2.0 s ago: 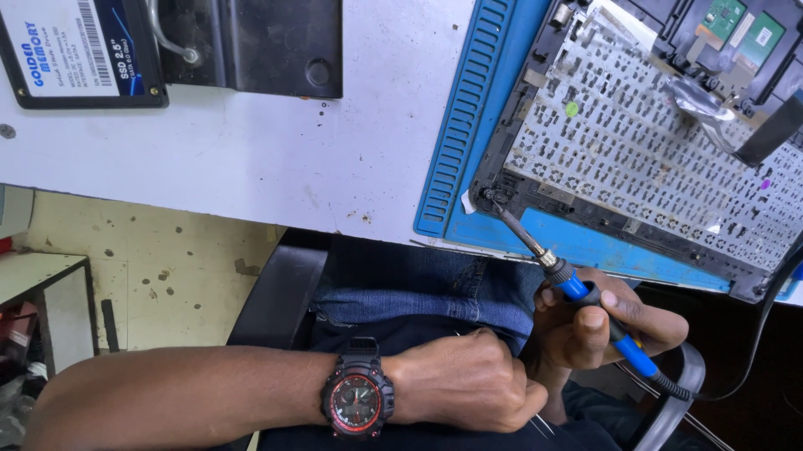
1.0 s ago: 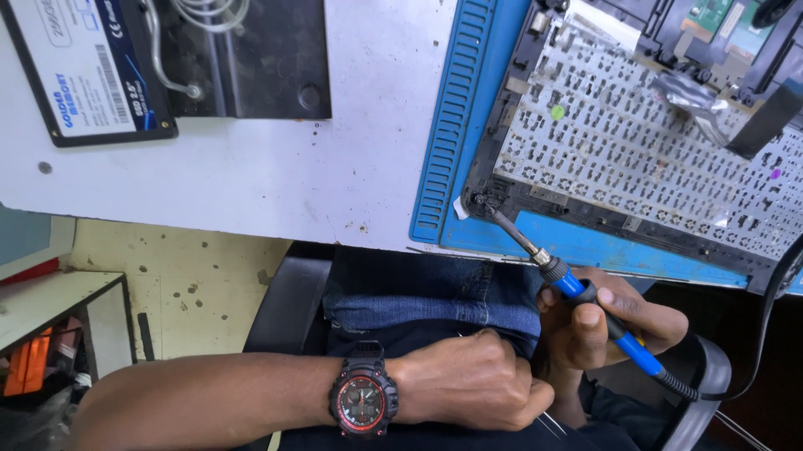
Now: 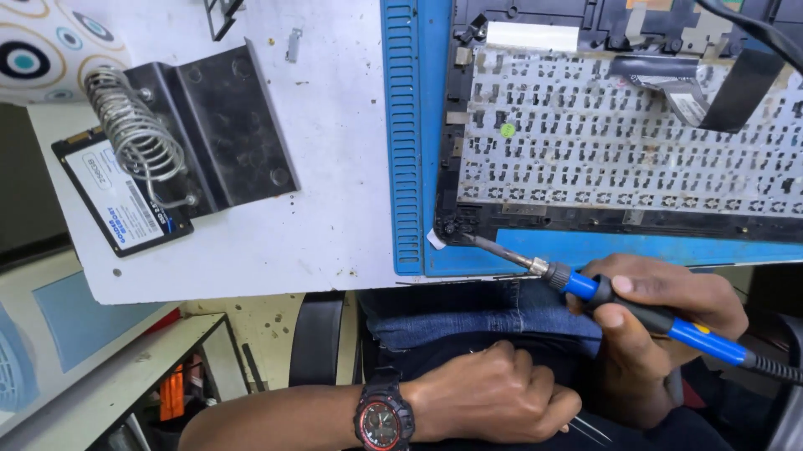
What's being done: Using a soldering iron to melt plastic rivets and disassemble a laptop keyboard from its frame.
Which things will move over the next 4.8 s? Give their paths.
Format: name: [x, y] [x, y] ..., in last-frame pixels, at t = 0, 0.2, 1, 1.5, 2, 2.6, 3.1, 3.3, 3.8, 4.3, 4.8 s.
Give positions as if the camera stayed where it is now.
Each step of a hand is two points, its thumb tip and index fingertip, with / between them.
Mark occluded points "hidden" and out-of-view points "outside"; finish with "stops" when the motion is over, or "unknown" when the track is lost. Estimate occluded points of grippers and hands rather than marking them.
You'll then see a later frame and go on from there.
blue and black soldering iron: [586, 288] [577, 286] [564, 293] [602, 288] [598, 305] [598, 330] [594, 321] [597, 330] [608, 315] stops
metal tweezers: [581, 426] [580, 414] [571, 399] hidden hidden hidden hidden hidden hidden hidden hidden
left hand: [560, 392]/[532, 402] [544, 380]/[532, 395] [544, 382]/[542, 378] [542, 384]/[537, 383] [521, 373]/[513, 376] [525, 377]/[512, 377] [533, 384]/[513, 378] [532, 385]/[514, 379] [527, 377]/[514, 377] [521, 371]/[515, 379] [520, 368]/[515, 378]
right hand: [603, 302]/[621, 280] [600, 307]/[600, 266] [582, 324]/[570, 285] [626, 324]/[639, 276] [648, 305]/[612, 294] [629, 318]/[591, 313] [630, 319]/[594, 307] [624, 322]/[587, 314] [652, 299]/[606, 302] [647, 331]/[633, 304] [655, 309]/[620, 295]

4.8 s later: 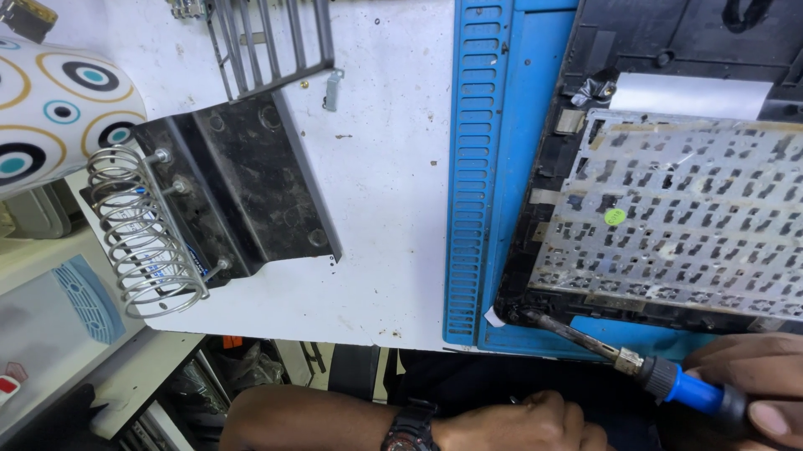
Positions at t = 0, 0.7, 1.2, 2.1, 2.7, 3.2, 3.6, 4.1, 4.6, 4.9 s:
blue and black soldering iron: [700, 395] outside [710, 292] [604, 240] [639, 225] [646, 227] [668, 224] outside [669, 205] [566, 231]
left hand: [575, 430]/[567, 434] outside outside [622, 446]/[605, 447] [625, 450]/[602, 449] outside/[600, 450] outside outside outside outside
right hand: [769, 413]/[722, 382] outside outside/[795, 262] [665, 209]/[650, 192] [713, 191]/[688, 177] [719, 192]/[704, 182] [748, 182]/[715, 181] outside [712, 133]/[696, 144] [565, 174]/[580, 171]

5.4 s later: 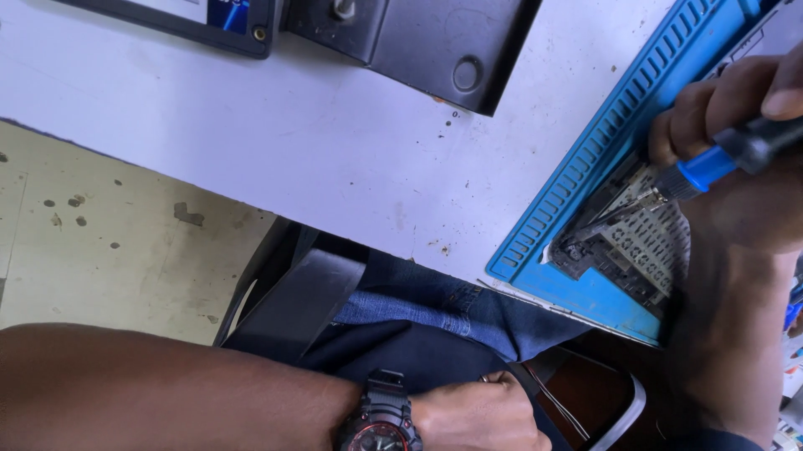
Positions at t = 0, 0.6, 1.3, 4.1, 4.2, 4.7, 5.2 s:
blue and black soldering iron: [710, 167] [716, 168] [706, 174] [721, 183] [722, 183] [735, 180] [728, 183]
right hand: outside/[769, 122] [793, 96]/[772, 131] [784, 115]/[756, 130] [772, 145]/[742, 163] [782, 159]/[743, 162] [778, 155]/[767, 152] outside/[759, 161]

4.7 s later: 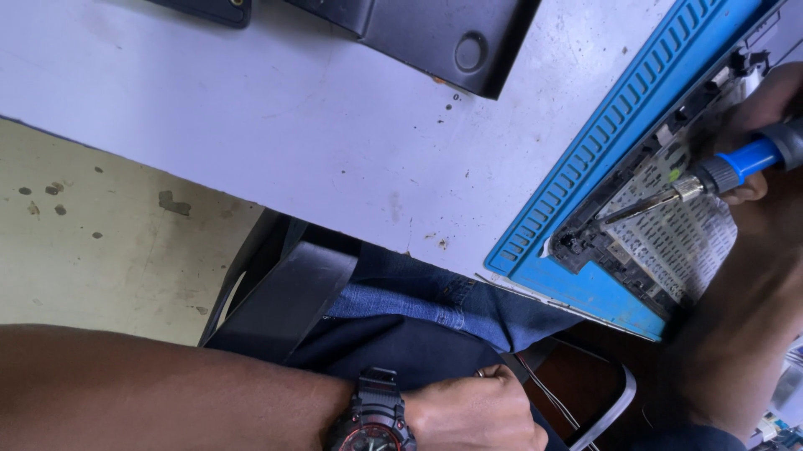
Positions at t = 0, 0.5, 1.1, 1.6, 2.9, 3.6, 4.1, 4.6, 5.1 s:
blue and black soldering iron: [752, 159] [746, 161] outside outside outside stops
metal tweezers: hidden hidden hidden hidden outside hidden hidden [772, 433] [721, 385]
right hand: [800, 131]/[786, 129] outside/[780, 137] unknown

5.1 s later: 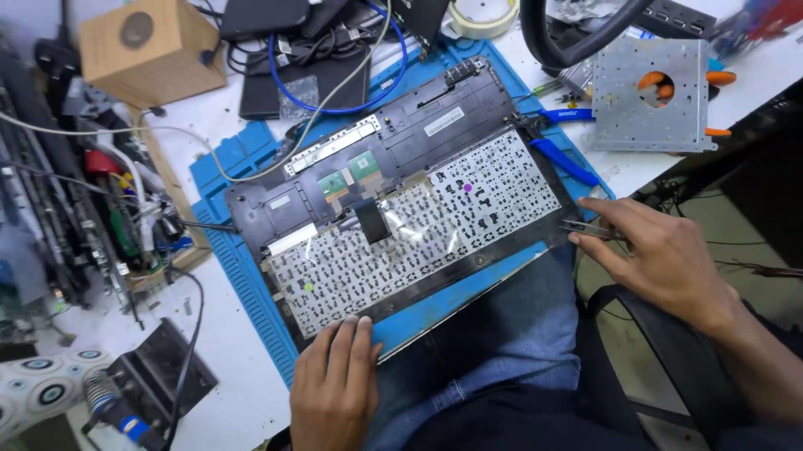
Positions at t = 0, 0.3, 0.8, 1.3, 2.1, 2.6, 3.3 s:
black laptop frame with keyboard: [401, 207] [405, 213] [391, 209] [377, 291] [492, 305] [491, 277] [430, 250]
metal tweezers: [597, 231] [608, 236] [612, 256] [536, 368] [617, 278] [619, 292] hidden
left hand: [380, 345]/[368, 322] [413, 359]/[395, 326] [432, 372]/[407, 341] [401, 362]/[401, 383] outside/[417, 424] [235, 382]/[330, 342] [258, 403]/[208, 346]
right hand: [576, 243]/[580, 206] [582, 252]/[574, 214] [591, 221]/[570, 216] [520, 385]/[543, 397] [601, 304]/[581, 255] [610, 351]/[588, 326] [495, 329]/[537, 354]

